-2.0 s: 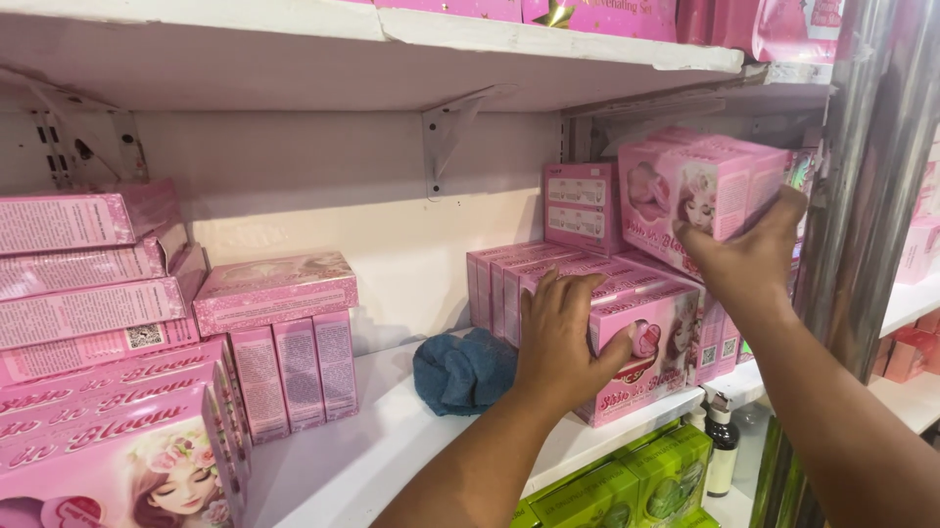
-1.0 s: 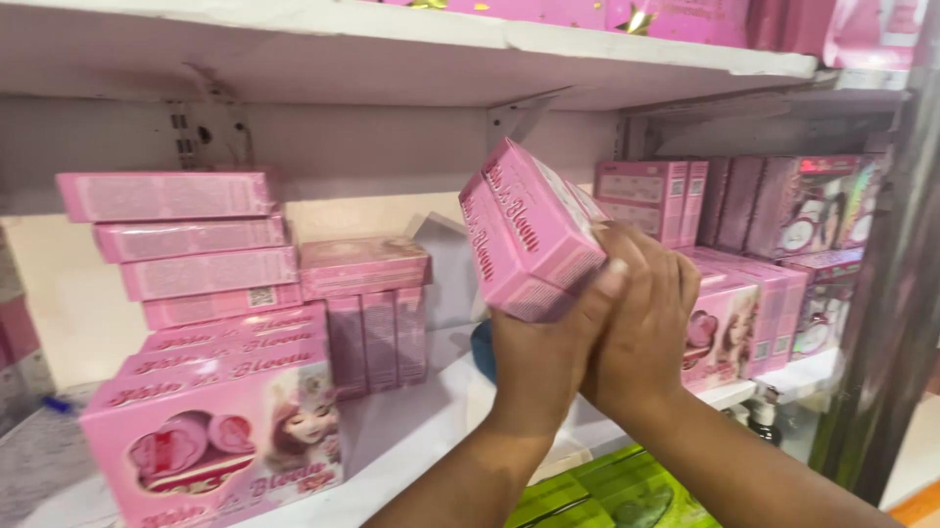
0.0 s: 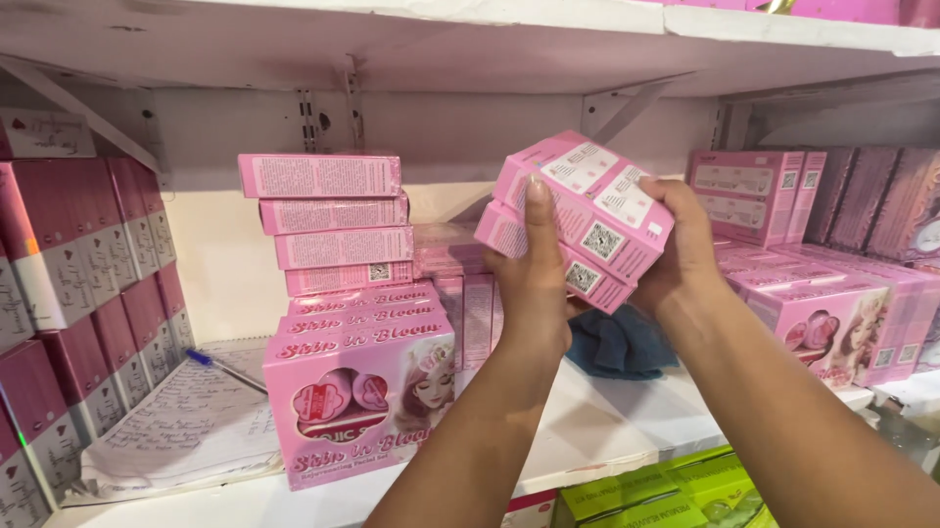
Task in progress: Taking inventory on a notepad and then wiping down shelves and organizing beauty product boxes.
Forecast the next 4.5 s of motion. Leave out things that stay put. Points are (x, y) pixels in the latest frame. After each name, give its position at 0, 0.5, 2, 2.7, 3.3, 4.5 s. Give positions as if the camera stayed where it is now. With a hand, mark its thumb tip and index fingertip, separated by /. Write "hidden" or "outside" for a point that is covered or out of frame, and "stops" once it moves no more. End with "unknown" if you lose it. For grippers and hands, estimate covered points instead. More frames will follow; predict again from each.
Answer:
pair of pink Skin in Bloom boxes: (576, 220) (502, 204) (459, 208) (426, 212) stops
pair of pink Skin in Bloom boxes: (752, 195) (752, 195) (752, 195) (752, 195) (757, 180) (723, 160)
left hand: (536, 193)/(525, 199) (566, 307)/(502, 234) (486, 283)/(459, 239) (639, 291)/(645, 211) (708, 265)/(739, 218) (694, 273)/(705, 256)
right hand: (646, 181)/(613, 182) (554, 177)/(585, 194) (497, 223)/(505, 170) (692, 199)/(726, 181) (759, 202)/(823, 121) (759, 207)/(740, 147)

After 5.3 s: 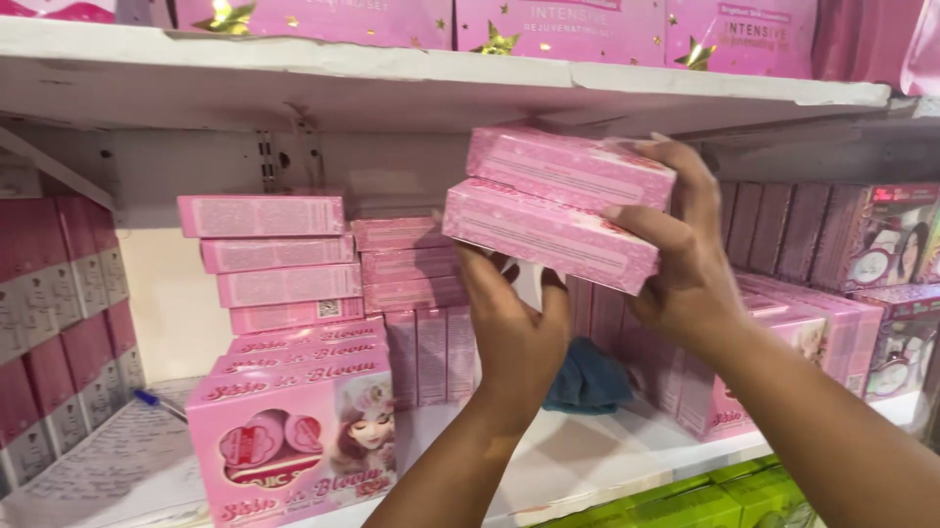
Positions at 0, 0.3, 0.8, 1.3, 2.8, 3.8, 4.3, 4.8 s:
pair of pink Skin in Bloom boxes: (558, 205) (460, 195) (430, 192) (424, 197) (408, 189) stops
blue cleaning cloth: (587, 378) (587, 378) (587, 378) (587, 378) (559, 397) (900, 350) (805, 382) (793, 383)
row of four pink Skin in Bloom boxes: (742, 378) (742, 378) (742, 378) (742, 378) (742, 378) (742, 378) (724, 365) (714, 367)
left hand: (554, 278)/(471, 221) (492, 270)/(377, 220) (506, 285)/(426, 211) (500, 283)/(418, 223) (512, 351)/(520, 277) (733, 374)/(656, 286) (724, 382)/(647, 282) (720, 369)/(658, 298)
right hand: (604, 260)/(615, 217) (507, 248)/(521, 201) (476, 226)/(493, 146) (461, 223)/(496, 137) (522, 398)/(520, 361) (891, 360)/outside (794, 387)/(862, 380) (778, 391)/(848, 387)

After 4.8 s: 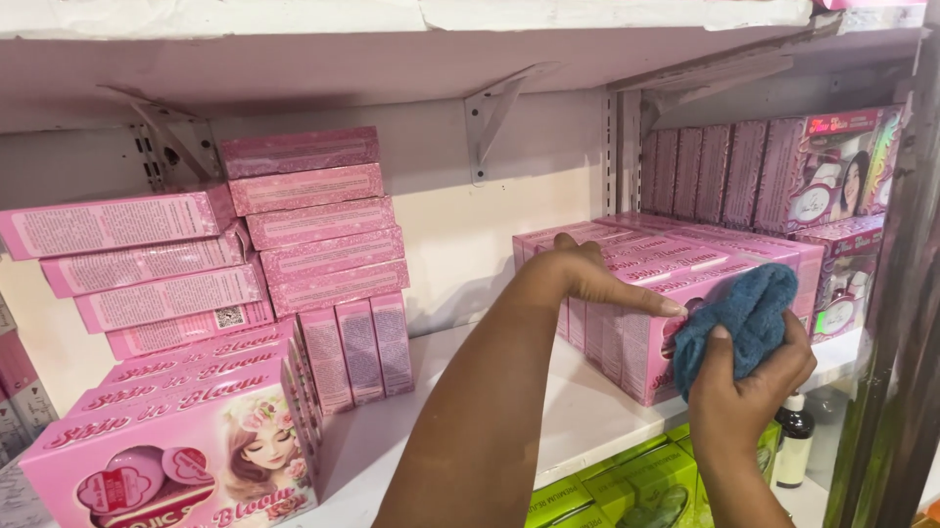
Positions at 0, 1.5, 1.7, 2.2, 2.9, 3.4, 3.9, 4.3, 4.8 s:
blue cleaning cloth: (737, 323) (606, 271) (570, 277) (517, 283) (472, 287) (537, 405) (537, 409) (585, 331) (712, 353)
row of four pink Skin in Bloom boxes: (654, 320) (562, 380) (563, 382) (475, 381) (405, 375) (407, 391) (379, 416) (408, 414) (408, 414)
left hand: (664, 319)/(606, 254) (522, 416)/(499, 303) (535, 415)/(491, 306) (508, 374)/(486, 316) (510, 414)/(511, 328) (505, 418)/(498, 336) (516, 419)/(493, 328) (550, 385)/(544, 305) (655, 345)/(632, 299)
right hand: (723, 333)/(788, 320) (649, 291)/(648, 265) (611, 293)/(608, 267) (584, 331)/(576, 306) (514, 300)/(503, 280) (514, 318)/(488, 313) (507, 295)/(456, 341) (587, 325)/(579, 289) (619, 366)/(621, 320)

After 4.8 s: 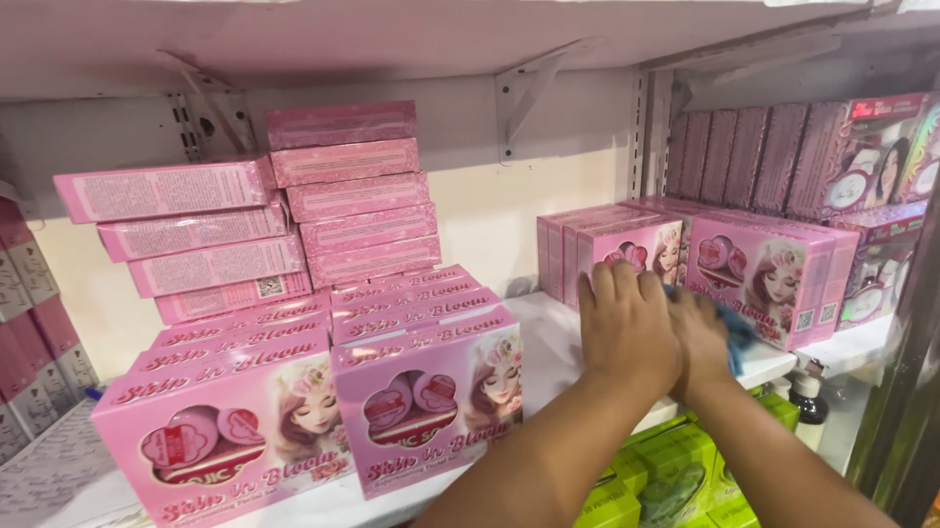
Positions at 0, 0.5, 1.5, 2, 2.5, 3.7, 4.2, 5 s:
blue cleaning cloth: (723, 330) (698, 294) (690, 298) (685, 306) hidden (645, 332) stops
three pink Skin in Bloom boxes: (620, 249) (620, 249) (618, 248) (587, 259) (664, 200) (479, 196) (469, 251) (422, 242)
left hand: (668, 318)/(646, 274) (625, 248)/(533, 229) (629, 260)/(542, 243) (611, 265)/(516, 249) (687, 226)/(542, 180) (488, 263)/(305, 162) (492, 342)/(464, 226) (473, 315)/(396, 217)
right hand: (630, 341)/(635, 297) (618, 317)/(641, 262) (631, 316)/(664, 261) (631, 320)/(631, 284) (650, 300)/(670, 242) (576, 159)/(532, 190) (539, 158)/(511, 219) (498, 218)/(513, 161)

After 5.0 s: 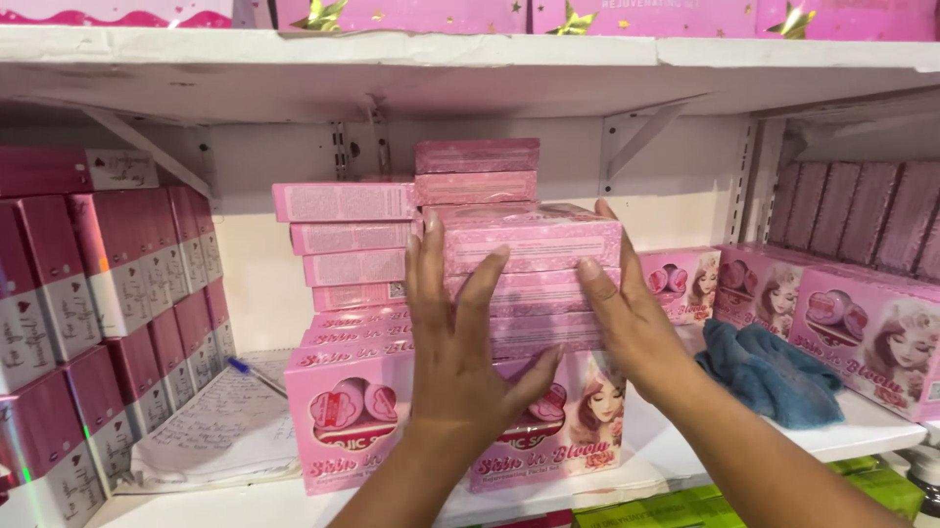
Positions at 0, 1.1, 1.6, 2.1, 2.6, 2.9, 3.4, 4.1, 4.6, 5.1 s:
blue cleaning cloth: (770, 374) (739, 358) (775, 333) (769, 327) (781, 335) (799, 360) (925, 346) stops
three pink Skin in Bloom boxes: (526, 282) (608, 274) stops
single pink Skin in Bloom box: (680, 283) (680, 283) (680, 283) (735, 267) (735, 278) (833, 315) outside (821, 102) (590, 153) (596, 177)
left hand: (556, 352)/(503, 256) (843, 418)/(835, 378) (694, 309)/(634, 281) (695, 304)/(634, 291) (689, 315)/(658, 309) (740, 341)/(719, 323) (818, 334)/(777, 285) (758, 258)/(634, 112) (550, 200)/(490, 131) (792, 343)/(804, 305)
right hand: (588, 263)/(604, 208) (747, 409)/(764, 360) (729, 374)/(743, 335) (723, 379)/(745, 330) (731, 379)/(747, 330) (739, 385)/(746, 337) (816, 365)/(786, 287) (779, 165)/(800, 171) (637, 151)/(648, 159) (719, 245)/(736, 236)

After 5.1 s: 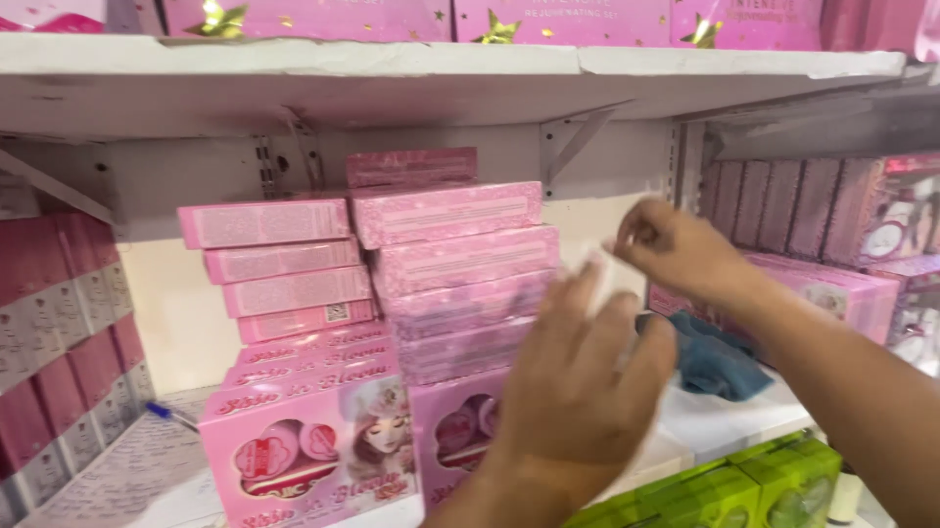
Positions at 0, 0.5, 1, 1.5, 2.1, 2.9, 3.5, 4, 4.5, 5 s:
blue cleaning cloth: (711, 356) (654, 334) (715, 362) (699, 362) (718, 381) (693, 383) (741, 423) (741, 423) (741, 423) hidden
bunch of pink Skin in Bloom boxes: (830, 301) (830, 301) (830, 301) (830, 301) (773, 310) (779, 289) hidden (803, 220) hidden (106, 371)
left hand: (641, 346)/(645, 314) (747, 328)/(741, 306) (706, 317)/(677, 293) (684, 366)/(652, 339) (697, 383)/(663, 350) (660, 376)/(665, 353) (649, 332)/(713, 275) (644, 289)/(723, 228) (538, 431)/(592, 381) outside
right hand: (610, 254)/(626, 244) (666, 382)/(664, 343) (711, 351)/(716, 314) (777, 324)/(866, 272) (775, 332)/(831, 277) (782, 296)/(839, 256) (780, 203)/(767, 180) (729, 113)/(692, 132) (662, 150)/(617, 218) (203, 451)/(187, 258)

